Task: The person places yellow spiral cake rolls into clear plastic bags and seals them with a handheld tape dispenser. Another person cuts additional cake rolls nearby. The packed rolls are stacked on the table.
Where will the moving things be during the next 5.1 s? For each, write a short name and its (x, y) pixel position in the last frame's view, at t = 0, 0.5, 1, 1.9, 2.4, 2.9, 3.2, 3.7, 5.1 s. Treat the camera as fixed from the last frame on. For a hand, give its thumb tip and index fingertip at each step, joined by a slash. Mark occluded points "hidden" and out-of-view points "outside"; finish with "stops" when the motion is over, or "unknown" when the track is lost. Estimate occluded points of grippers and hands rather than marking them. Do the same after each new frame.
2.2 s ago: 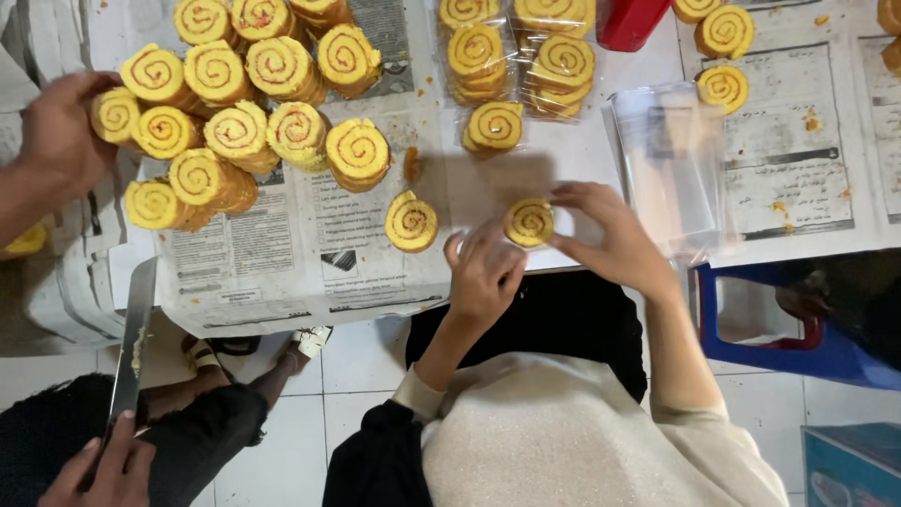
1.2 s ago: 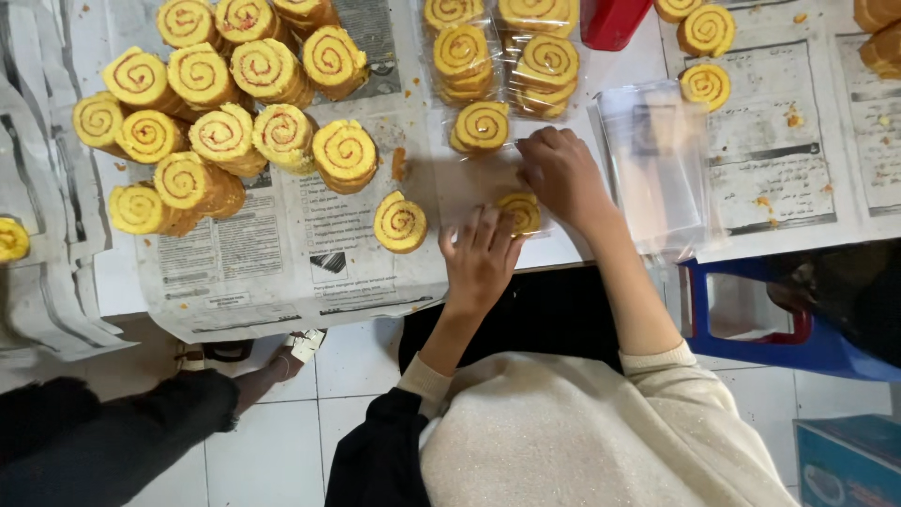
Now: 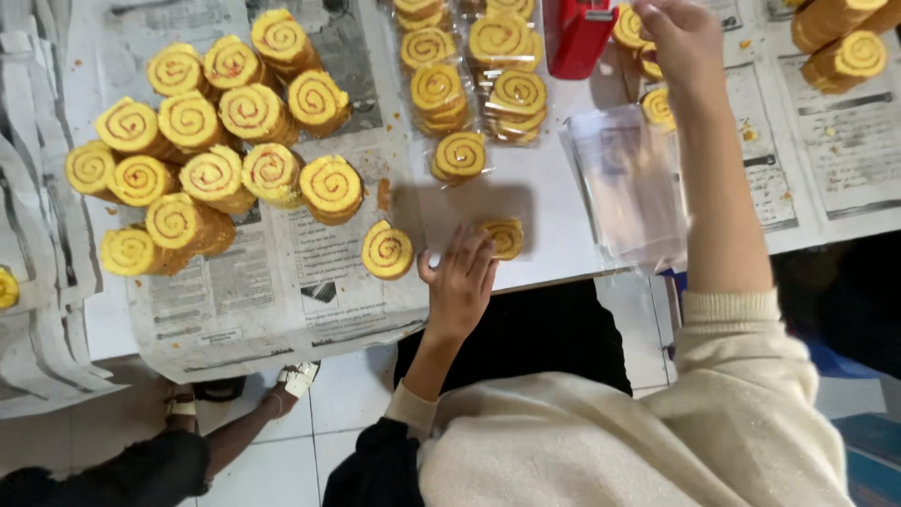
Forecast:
yellow spiral cake slice: (500, 238) (500, 237) (498, 240) (497, 233) (497, 232) (488, 236) (468, 162) (461, 145) (461, 145)
clear plastic bag: (500, 238) (501, 237) (501, 240) (497, 233) (497, 232) (488, 236) (468, 162) (461, 145) (461, 145)
left hand: (495, 258)/(493, 244) (495, 258)/(495, 246) (493, 258)/(494, 249) (496, 254)/(496, 239) (488, 255)/(496, 251) (480, 251)/(487, 242) (479, 258)/(472, 238) (480, 257)/(475, 238) (482, 274)/(487, 255)
right hand: (642, 3)/(634, 3) outside (599, 36)/(598, 53) (507, 235)/(515, 238) (501, 234)/(512, 234) (496, 261)/(483, 226) (476, 192)/(468, 155) (560, 176)/(586, 144) (594, 203)/(600, 204)

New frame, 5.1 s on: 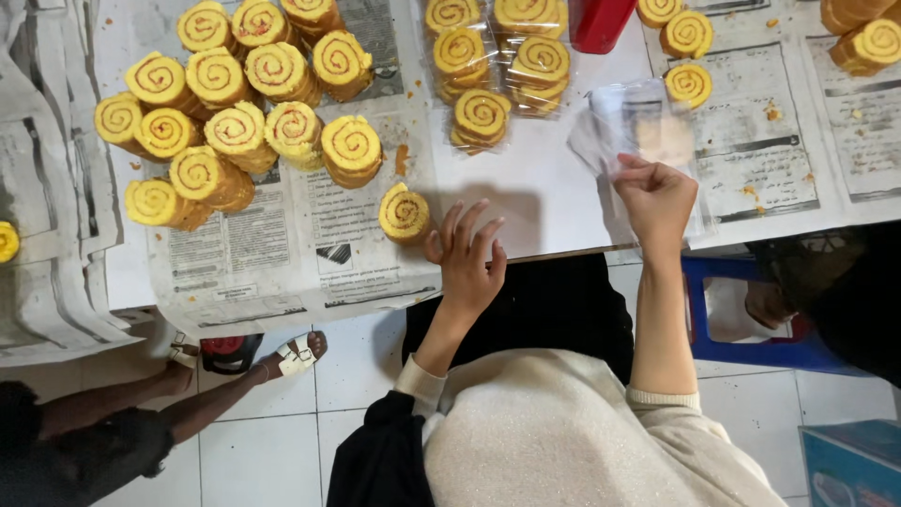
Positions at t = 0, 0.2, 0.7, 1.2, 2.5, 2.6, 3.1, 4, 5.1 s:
yellow spiral cake slice: (404, 214) (404, 214) (404, 214) (404, 214) (510, 209) (509, 209) (513, 210) (525, 210) (521, 210)
clear plastic bag: (608, 138) (623, 130) (634, 132) (478, 219) (493, 215) (493, 214) (513, 207) (518, 193) (512, 207)
left hand: (497, 242)/(503, 222) (497, 243)/(504, 225) (495, 251)/(503, 233) (516, 273)/(506, 246) (504, 259)/(515, 245) (503, 262)/(515, 246) (502, 221)/(500, 217) (514, 208)/(512, 199) (513, 200)/(490, 196)
right hand: (612, 178)/(618, 179) (618, 163)/(630, 168) (678, 139)/(671, 155) (489, 196)/(491, 193) (510, 238)/(503, 189) (507, 236)/(506, 190) (557, 221)/(560, 202) (534, 178)/(531, 152) (533, 211)/(528, 214)

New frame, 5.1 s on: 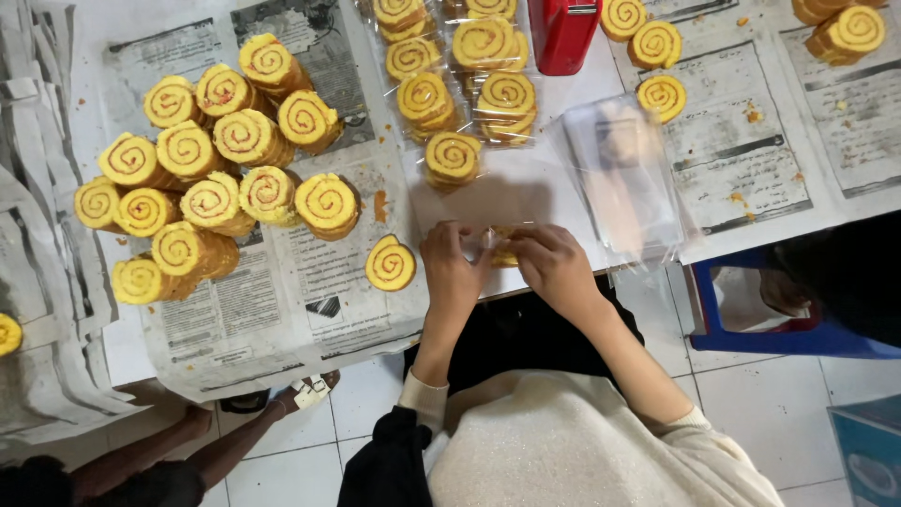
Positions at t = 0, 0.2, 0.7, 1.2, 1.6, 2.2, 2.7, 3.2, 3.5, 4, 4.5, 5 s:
yellow spiral cake slice: (503, 246) (500, 246) (507, 237) (506, 219) (508, 220) (505, 221) (505, 221) (507, 215) (507, 215) (506, 217) (521, 171) (448, 140)
clear plastic bag: (493, 244) (494, 245) (507, 237) (506, 220) (508, 220) (505, 221) (505, 221) (507, 215) (507, 215) (506, 217) (521, 171) (448, 140)
left hand: (494, 236)/(470, 234) (490, 239)/(471, 233) (503, 258)/(503, 248) (508, 242)/(504, 233) (508, 240)/(505, 234) (512, 246)/(505, 238) (499, 246)/(504, 233) (503, 252)/(508, 231) (502, 251)/(508, 233) (502, 246)/(506, 236) (476, 250)/(466, 220) (436, 228)/(417, 193)
right hand: (514, 247)/(509, 249) (498, 264)/(505, 253) (506, 254)/(509, 248) outside/(590, 7) outside (573, 22)/(577, 34) (551, 87)/(562, 85) (515, 232)/(519, 234) (515, 229)/(519, 227) (510, 241)/(504, 230) (534, 189)/(534, 176) (443, 161)/(439, 147)

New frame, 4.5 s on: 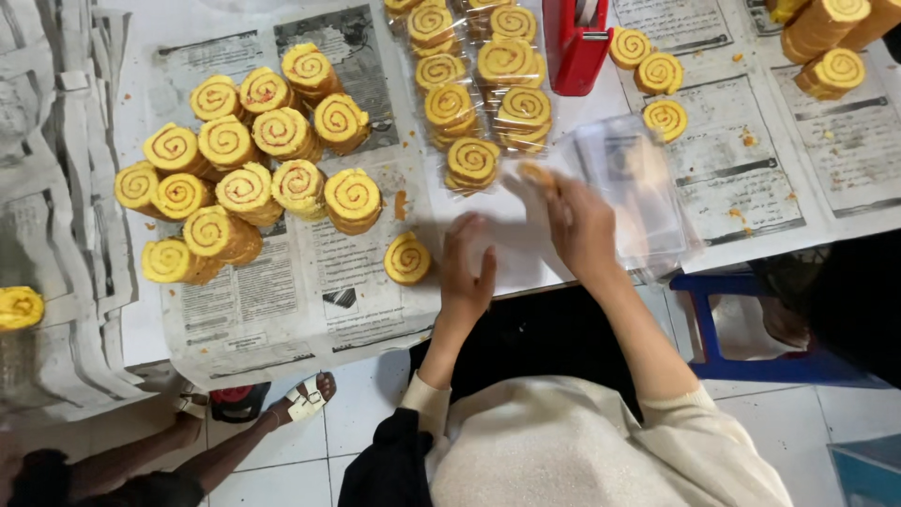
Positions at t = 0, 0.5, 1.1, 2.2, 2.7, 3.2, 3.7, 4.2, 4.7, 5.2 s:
yellow spiral cake slice: (536, 176) (469, 144) (462, 150) (459, 145) (458, 127) stops
clear plastic bag: (536, 176) (469, 144) (462, 150) (459, 145) (458, 127) stops
stack of bagged cake slices: (472, 169) (472, 169) (462, 163) (460, 154) (458, 136) stops
stack of bagged cake slices: (450, 113) (450, 113) (450, 113) (444, 111) (441, 93) (442, 96) (442, 96) (453, 100) (449, 105) (458, 86)
left hand: (492, 247)/(485, 218) (453, 228)/(435, 197) (446, 204)/(416, 190) (438, 165)/(418, 158) (437, 144)/(415, 136) (461, 145)/(409, 135) outside/(347, 19) outside outside (580, 66)/(540, 22)
right hand: (550, 191)/(549, 180) (466, 162)/(463, 149) (468, 199)/(466, 155) (462, 165)/(462, 170) (465, 150)/(465, 144) (540, 186)/(573, 148) (530, 151)/(568, 126) (521, 134)/(560, 98) (520, 137)/(567, 105) (629, 190)/(671, 162)

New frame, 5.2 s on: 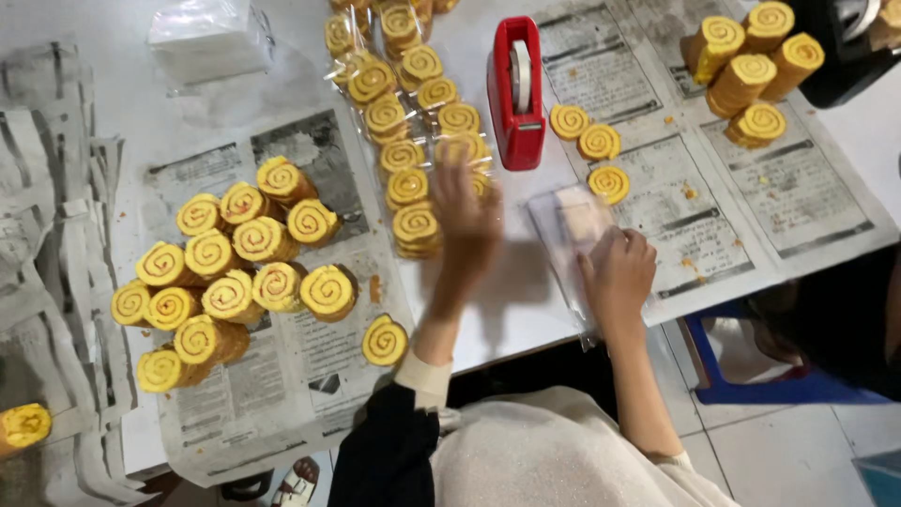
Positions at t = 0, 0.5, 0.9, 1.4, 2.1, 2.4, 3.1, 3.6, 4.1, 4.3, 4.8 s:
yellow spiral cake slice: (384, 341) (384, 341) (384, 341) (384, 341) (391, 342) (390, 336) (383, 326) (373, 326) (484, 298) stops
clear plastic bag: hidden (573, 244) (572, 243) (460, 306) (443, 317) (443, 317) (443, 317) (443, 317) (443, 317) (443, 317) (472, 304)
left hand: (500, 179)/(463, 141) (557, 300)/(538, 262) (506, 309)/(500, 286) (480, 326)/(454, 296) (414, 357)/(367, 319) (416, 351)/(376, 313) (398, 338)/(354, 305) (389, 335)/(338, 303) (502, 315)/(474, 270) (500, 322)/(459, 281) (499, 321)/(470, 288)
right hand: (581, 258)/(614, 229) (608, 242)/(609, 244) (571, 260)/(578, 238) (481, 316)/(483, 300) (489, 309)/(484, 291) (490, 311)/(485, 293) (475, 319)/(472, 299) (422, 354)/(407, 333) (507, 316)/(503, 297) (511, 310)/(507, 294) (513, 308)/(535, 289)

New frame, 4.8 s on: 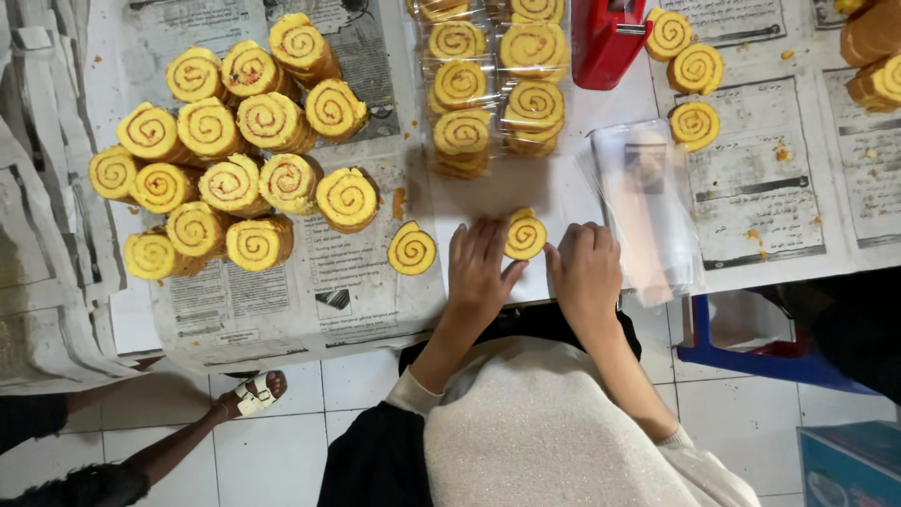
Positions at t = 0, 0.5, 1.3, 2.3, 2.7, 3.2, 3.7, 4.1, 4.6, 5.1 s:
yellow spiral cake slice: (524, 235) (515, 241) (514, 240) (515, 246) (515, 250) (515, 253) (514, 252) (515, 252) (514, 246) (530, 212)
clear plastic bag: (524, 245) (527, 242) (511, 251) (515, 266) (517, 273) (516, 268) (514, 263) (514, 259) (515, 255) (540, 220)
left hand: (533, 262)/(508, 221) (527, 268)/(495, 225) (502, 314)/(477, 263) (508, 304)/(504, 295) (507, 298)/(501, 291) (499, 265)/(496, 262) (507, 256)/(500, 249) (504, 251)/(493, 241) (518, 272)/(517, 258) (512, 239)/(526, 222)
right hand: (546, 249)/(576, 233) (540, 247)/(568, 213) (506, 275)/(505, 252) (516, 308)/(520, 264) (526, 307)/(526, 270) (531, 274)/(530, 271) (527, 253)/(529, 251) (531, 248)/(532, 248) (525, 244)/(531, 240) (664, 4)/(657, 40)

